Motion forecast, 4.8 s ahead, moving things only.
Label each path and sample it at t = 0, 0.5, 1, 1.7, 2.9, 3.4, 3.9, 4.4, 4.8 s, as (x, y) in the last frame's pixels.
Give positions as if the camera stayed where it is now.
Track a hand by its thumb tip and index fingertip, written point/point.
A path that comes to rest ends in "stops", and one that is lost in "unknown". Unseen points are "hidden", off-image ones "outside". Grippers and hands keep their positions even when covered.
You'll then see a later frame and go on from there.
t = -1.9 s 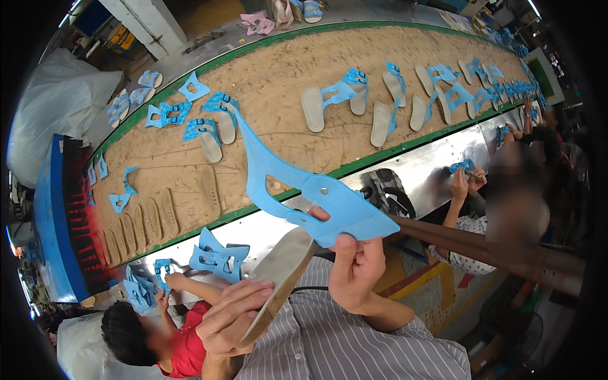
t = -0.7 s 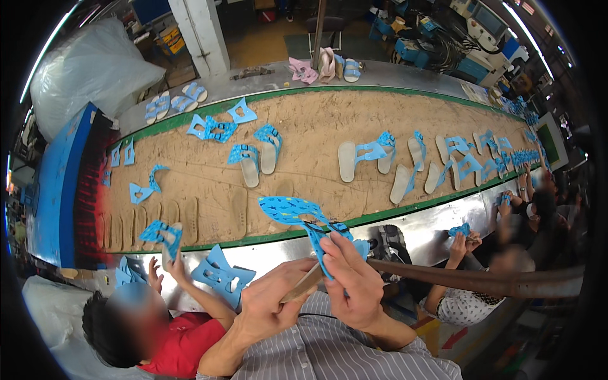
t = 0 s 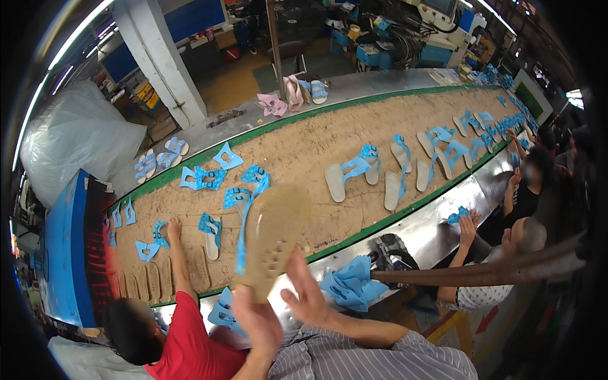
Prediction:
tan sandal sole: (275, 237) (290, 258) (349, 223) (376, 202) stops
blue sandal strap: (247, 228) (316, 235) (333, 219) (390, 191) stops
tan sandal sole: (276, 245) (276, 245) (276, 245) hidden (233, 306) (245, 317) (260, 308) (245, 313) (219, 295)
blue sandal strap: (227, 157) (227, 157) (227, 157) (235, 155) (256, 224) (250, 260) (229, 259) (215, 259) (199, 257)
left hand: (245, 273)/(256, 261) (245, 248)/(269, 235) (332, 231)/(325, 225) (300, 261)/(299, 262) (230, 334)/(222, 329) (245, 343)/(234, 333) (254, 339)/(245, 324) (237, 327)/(228, 311) (217, 301)/(211, 295)
right hand: (279, 288)/(281, 251) (299, 281)/(304, 242) (347, 230)/(363, 211) (240, 162)/(239, 167) (300, 258)/(296, 244) (284, 292)/(286, 278) (274, 302)/(274, 283) (249, 306)/(234, 294) (234, 302)/(216, 278)

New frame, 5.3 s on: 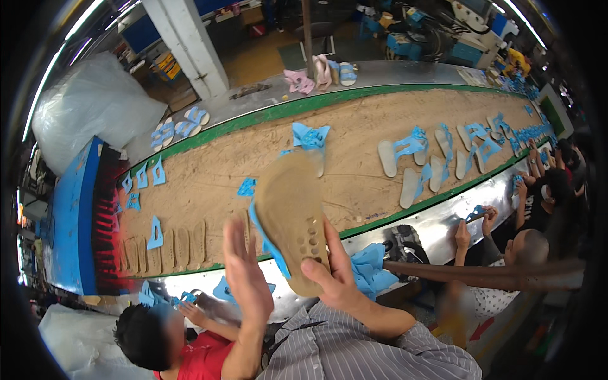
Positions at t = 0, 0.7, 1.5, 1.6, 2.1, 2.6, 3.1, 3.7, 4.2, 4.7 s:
tan sandal sole: (293, 223) (355, 218) (364, 199) (364, 198) (368, 190) stops
blue sandal strap: (266, 237) (325, 200) (386, 179) stops
tan sandal sole: (289, 225) (289, 225) (302, 222) (297, 218) (246, 254) (246, 301) (247, 305) (253, 286) (233, 294) (203, 261)
blue sandal strap: (310, 135) (310, 135) (313, 102) (319, 103) (308, 167) (290, 221) (280, 234) (235, 235) (221, 240) (209, 235)
left hand: (229, 254)/(239, 224) (330, 215)/(322, 206) (308, 248)/(304, 251) (302, 243)/(299, 244) (213, 286)/(215, 277) (220, 344)/(223, 327) (243, 342)/(236, 330) (264, 312)/(253, 305) (233, 300)/(230, 289) (197, 256)/(199, 251)
right hand: (301, 268)/(311, 216) (348, 228)/(365, 203) (332, 110)/(334, 109) (340, 113)/(341, 112) (344, 192)/(340, 178) (315, 258)/(315, 238) (302, 272)/(304, 261) (292, 278)/(293, 262) (257, 283)/(246, 267) (227, 284)/(219, 255)

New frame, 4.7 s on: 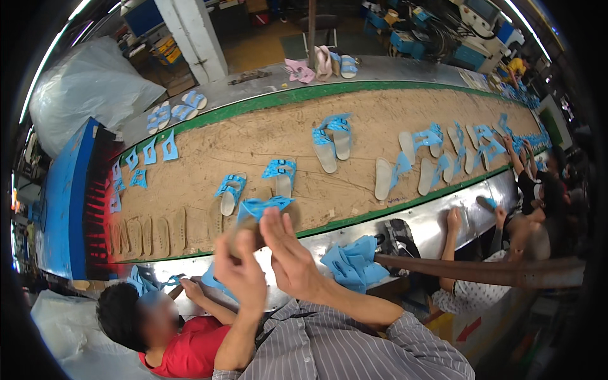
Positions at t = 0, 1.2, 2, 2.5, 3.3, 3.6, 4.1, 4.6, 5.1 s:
tan sandal sole: (247, 237) (346, 201) (349, 186) stops
blue sandal strap: (263, 207) (334, 203) (365, 177) stops
blue sandal strap: (335, 122) (335, 122) (319, 82) (175, 243) (188, 253) (195, 241) (195, 241) hidden hidden
blue sandal strap: hidden hidden hidden hidden hidden hidden (328, 263) (319, 276) (327, 244)
left hand: (240, 233)/(239, 227) (325, 214)/(319, 212) (280, 247)/(276, 252) (292, 229)/(286, 233) (213, 277)/(209, 274) (289, 259)/(288, 249) (312, 270)/(312, 263) (312, 252)/(317, 263) (281, 231)/(281, 233)
right hand: (269, 262)/(267, 231) (337, 213)/(355, 199) (329, 80)/(329, 82) (185, 242)/(192, 241) (258, 296)/(266, 290) (301, 281)/(308, 276) (331, 285)/(337, 278) (335, 285)/(340, 281) (351, 251)/(351, 246)

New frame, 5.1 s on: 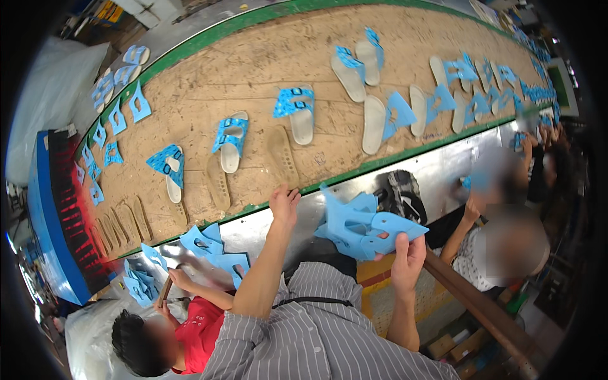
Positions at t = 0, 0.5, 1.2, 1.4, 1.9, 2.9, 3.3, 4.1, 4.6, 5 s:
tan sandal sole: (282, 158) (244, 247) outside outside (234, 377) (195, 314) (226, 272) (206, 252) (348, 135) (347, 135)
blue sandal strap: (366, 226) (365, 172) (258, 277) (250, 276) (226, 275) (151, 272) (168, 260) (229, 225) (377, 124) (371, 123)
left hand: (290, 185)/(289, 186) (221, 257)/(216, 242) (224, 376)/(227, 365) (236, 374)/(231, 369) (262, 368)/(247, 371) (200, 319)/(186, 314) (167, 331)/(161, 299) (159, 273)/(179, 227) (259, 222)/(256, 204) (295, 239)/(301, 231)
right hand: (398, 235)/(395, 225) (397, 208)/(393, 188) (296, 315)/(304, 302) (291, 315)/(298, 301) (302, 350)/(301, 324) (217, 320)/(192, 312) (214, 324)/(224, 268) (230, 315)/(238, 255) (337, 165)/(352, 150) (325, 265)/(334, 261)

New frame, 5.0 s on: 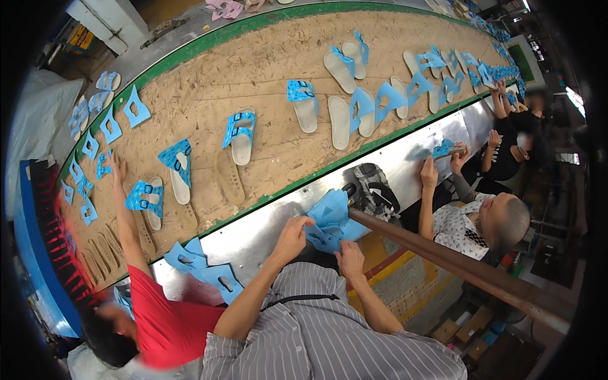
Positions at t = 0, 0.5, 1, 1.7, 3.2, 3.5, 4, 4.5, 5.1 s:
tan sandal sole: (229, 178) (231, 178) (195, 226) (193, 351) (187, 335) (165, 303) (169, 246) (181, 268) (277, 172)
blue sandal strap: (326, 228) (323, 225) (295, 150) (221, 203) (177, 235) (152, 236) (172, 252) (240, 236) (300, 145)
left hand: (302, 227)/(308, 219) (235, 195)/(231, 198) (191, 248)/(187, 243) (200, 346)/(203, 343) (198, 324)/(185, 318) (179, 301)/(168, 294) (133, 308)/(132, 265) (135, 262)/(162, 237) (230, 231)/(229, 222)
right hand: (335, 251)/(342, 245) (341, 237)/(340, 233) (338, 175)/(336, 160) (273, 261)/(272, 228) (209, 306)/(185, 299) (196, 298)/(168, 281) (193, 296)/(198, 230) (207, 301)/(203, 253) (231, 167)/(242, 147)

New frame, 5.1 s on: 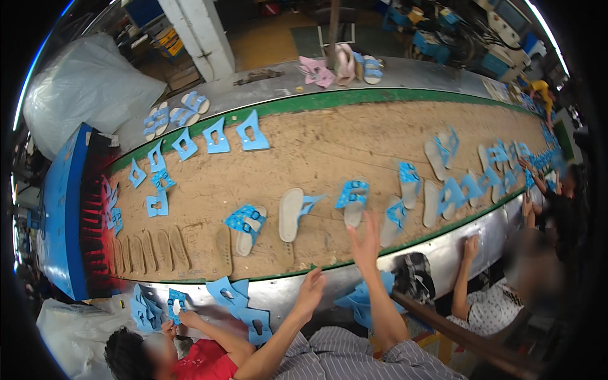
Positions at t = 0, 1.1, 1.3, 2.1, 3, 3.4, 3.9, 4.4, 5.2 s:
tan sandal sole: (283, 249) (281, 238) (267, 264) outside outside outside (217, 349) (224, 331) (315, 290)
blue sandal strap: (252, 133) (338, 170) (355, 221) (293, 334) (214, 352) (207, 353) (193, 326) (205, 350) (291, 282)
left hand: (323, 278)/(318, 269) (288, 260)/(284, 257) (267, 285)/(259, 280) outside outside (259, 377)/(251, 369) (230, 335)/(221, 328) (180, 335)/(197, 300) (294, 293)/(294, 269)
right hand: (348, 223)/(361, 208) (361, 194)/(360, 185) (379, 246)/(376, 229) (329, 343)/(330, 318) (309, 372)/(309, 352) (267, 366)/(262, 357) (249, 341)/(234, 325) (252, 353)/(269, 301) (317, 302)/(344, 277)

